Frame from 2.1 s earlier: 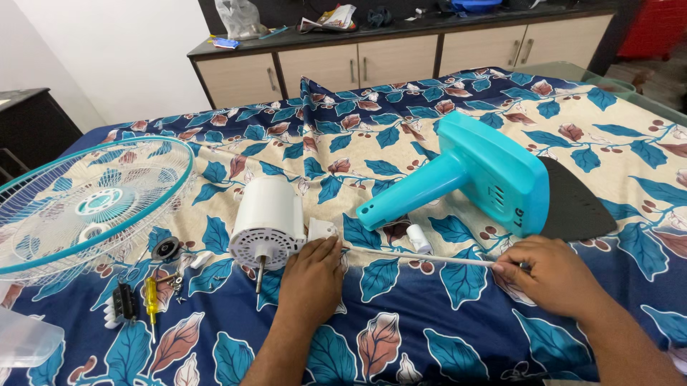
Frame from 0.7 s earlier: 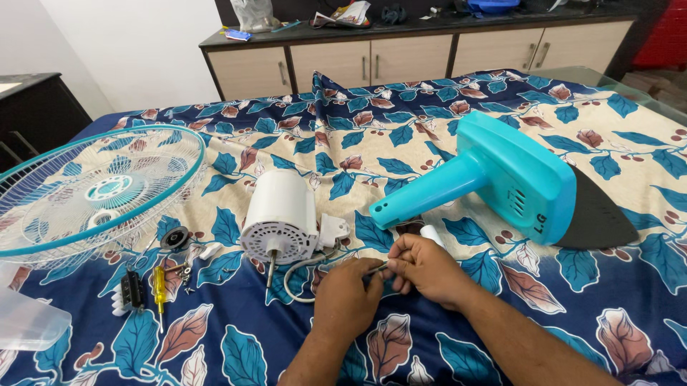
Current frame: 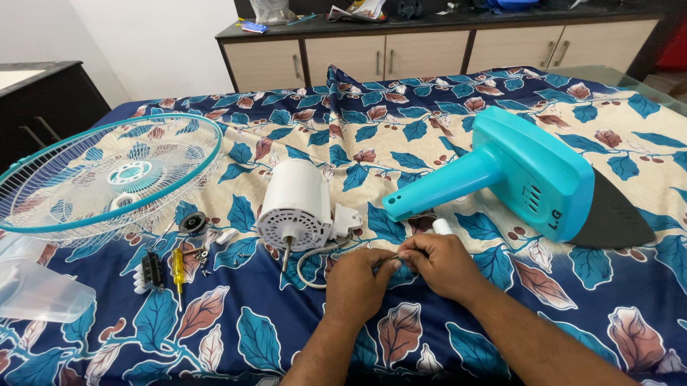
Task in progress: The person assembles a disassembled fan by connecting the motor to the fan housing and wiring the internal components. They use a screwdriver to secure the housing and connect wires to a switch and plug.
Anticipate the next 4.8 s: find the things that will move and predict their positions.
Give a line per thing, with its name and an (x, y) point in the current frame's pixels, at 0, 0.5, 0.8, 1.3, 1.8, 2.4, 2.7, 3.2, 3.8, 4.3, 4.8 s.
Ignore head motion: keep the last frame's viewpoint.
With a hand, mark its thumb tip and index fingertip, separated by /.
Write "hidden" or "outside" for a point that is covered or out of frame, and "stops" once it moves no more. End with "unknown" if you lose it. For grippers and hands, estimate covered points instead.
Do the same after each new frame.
teal fan base housing: (509, 172) (509, 172) (509, 172) (509, 172) (529, 168) (518, 175) (510, 169) stops
left hand: (399, 264)/(396, 258) (396, 260)/(393, 255) (392, 262)/(386, 256) (368, 247)/(363, 241) (361, 237)/(356, 230) (378, 243)/(376, 236) (395, 257)/(394, 250) (382, 245)/(381, 237) (387, 245)/(383, 237) (381, 245)/(383, 236) (366, 232)/(372, 221)
right hand: (401, 254)/(401, 254) (399, 257)/(402, 251) (399, 250)/(404, 248) (444, 187)/(450, 183) (473, 162)/(462, 167) (494, 184)/(456, 175) (485, 193)/(443, 187) (475, 191)/(438, 187) stops

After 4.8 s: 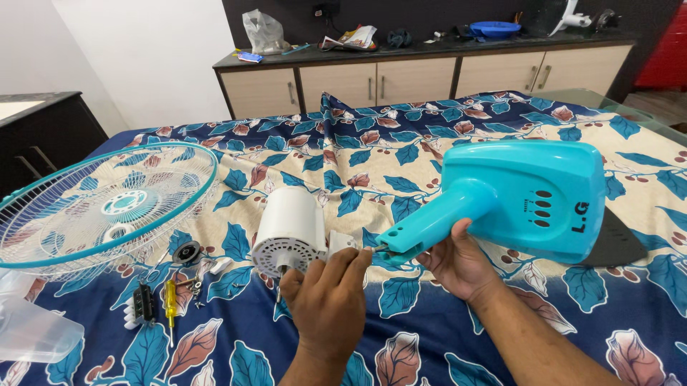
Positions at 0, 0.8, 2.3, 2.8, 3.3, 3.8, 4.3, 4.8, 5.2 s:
white motor cable: hidden hidden (313, 290) (312, 291) (315, 290) (319, 287) (322, 284) (326, 280) hidden
left hand: (358, 262)/(364, 250) (381, 264)/(386, 254) (397, 268)/(407, 250) (411, 257)/(403, 256) (415, 261)/(397, 257) (388, 252)/(385, 251) (407, 255)/(404, 256) (428, 273)/(426, 267) (401, 258)/(394, 253)
right hand: (466, 222)/(429, 215) (470, 220)/(429, 212) (486, 217)/(429, 210) stops

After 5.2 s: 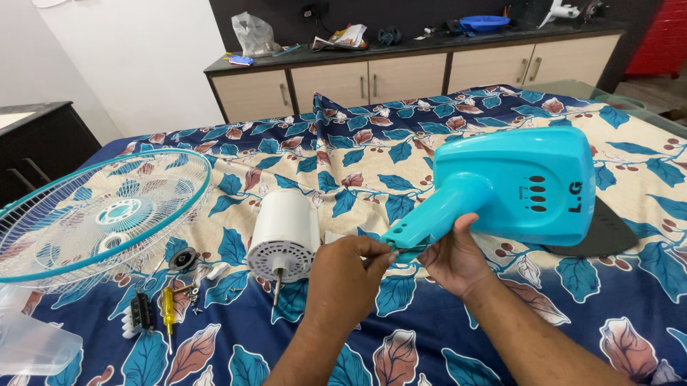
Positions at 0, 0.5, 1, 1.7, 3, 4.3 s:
teal fan base housing: (489, 191) (488, 191) (489, 192) (496, 213) (472, 216) (472, 216)
white motor cable: hidden hidden hidden (305, 308) (291, 300) (291, 301)
left hand: (395, 257)/(388, 252) (382, 250)/(375, 247) (383, 255)/(378, 248) (392, 282)/(384, 269) (374, 284)/(369, 284) (371, 285)/(368, 287)
right hand: (474, 215)/(422, 209) (472, 215)/(420, 210) (471, 217)/(423, 210) (424, 220)/(414, 220) (381, 287)/(386, 284) (385, 280)/(391, 289)

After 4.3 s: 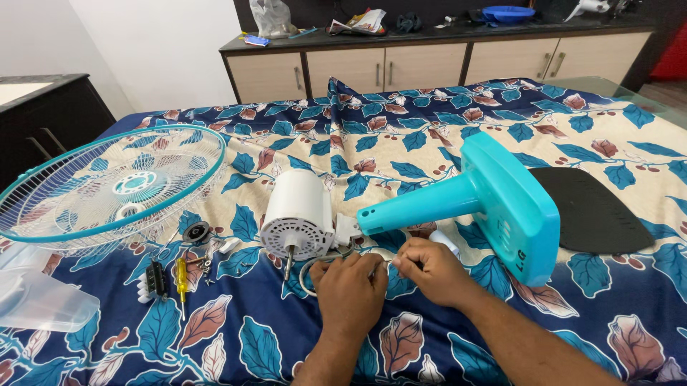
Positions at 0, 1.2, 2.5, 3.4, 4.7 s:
teal fan base housing: (489, 204) (489, 204) (492, 199) (513, 192) (502, 195)
left hand: (382, 264)/(379, 266) (387, 264)/(382, 265) (380, 257)/(378, 254) (384, 240)/(378, 245) (395, 258)/(355, 219)
right hand: (395, 262)/(400, 271) (399, 251)/(401, 247) (429, 204)/(418, 207) (456, 191)/(444, 199) (445, 200)/(437, 207)

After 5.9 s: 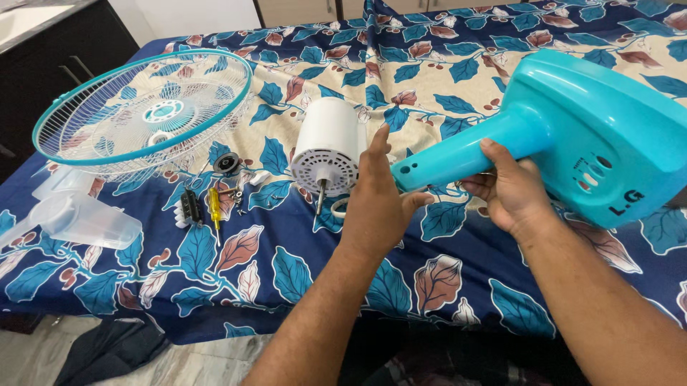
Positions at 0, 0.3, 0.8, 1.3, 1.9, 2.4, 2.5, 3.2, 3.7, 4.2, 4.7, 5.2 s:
teal fan base housing: (558, 134) (558, 135) (553, 135) (550, 130) (554, 131) (552, 139) (557, 139) (547, 140) (546, 137) (540, 133) (528, 133) (437, 82)
white motor cable: (337, 208) (397, 201) (399, 192) (398, 195) (396, 196) (395, 191) (387, 189) (377, 195) (377, 204) (381, 201) (391, 203) hidden
left hand: (432, 202)/(381, 126) (396, 208)/(382, 179) (390, 193)/(386, 183) (397, 200)/(391, 195) (394, 198)/(388, 192) (385, 191)/(379, 195) (377, 190)/(373, 194) (382, 192)/(378, 197) (388, 199)/(385, 196) (392, 199)/(391, 199) (397, 198)/(396, 198) (418, 199)/(404, 207)
right hand: (487, 144)/(480, 146) (489, 143)/(483, 146) (483, 144)/(479, 144) (480, 149)/(487, 138) (480, 148)/(479, 144) (481, 150)/(478, 149) (488, 147)/(482, 149) (476, 150)/(469, 153) (474, 151)/(468, 152) (471, 152)/(466, 150) (428, 180)/(412, 180) (420, 154)/(405, 154)

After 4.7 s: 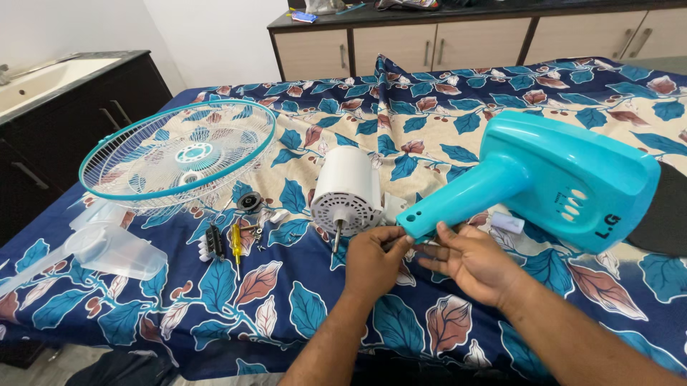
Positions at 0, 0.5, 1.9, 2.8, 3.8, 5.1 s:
teal fan base housing: (535, 180) (447, 132) (465, 151) (465, 151) (465, 151) (455, 145)
white motor cable: (406, 244) hidden (363, 266) (363, 266) (363, 266) hidden
yellow screwdriver: (236, 242) (236, 242) (236, 242) (237, 263) (358, 278) (455, 276)
left hand: (411, 240)/(410, 239) (432, 241)/(418, 249) (249, 278)/(236, 283) (233, 280)/(221, 260) (362, 298)/(348, 285) (436, 253)/(411, 205)
right hand: (441, 223)/(425, 223) (433, 199)/(418, 198) (254, 259)/(252, 242) (235, 273)/(239, 263) (390, 194)/(392, 207) (446, 254)/(437, 255)

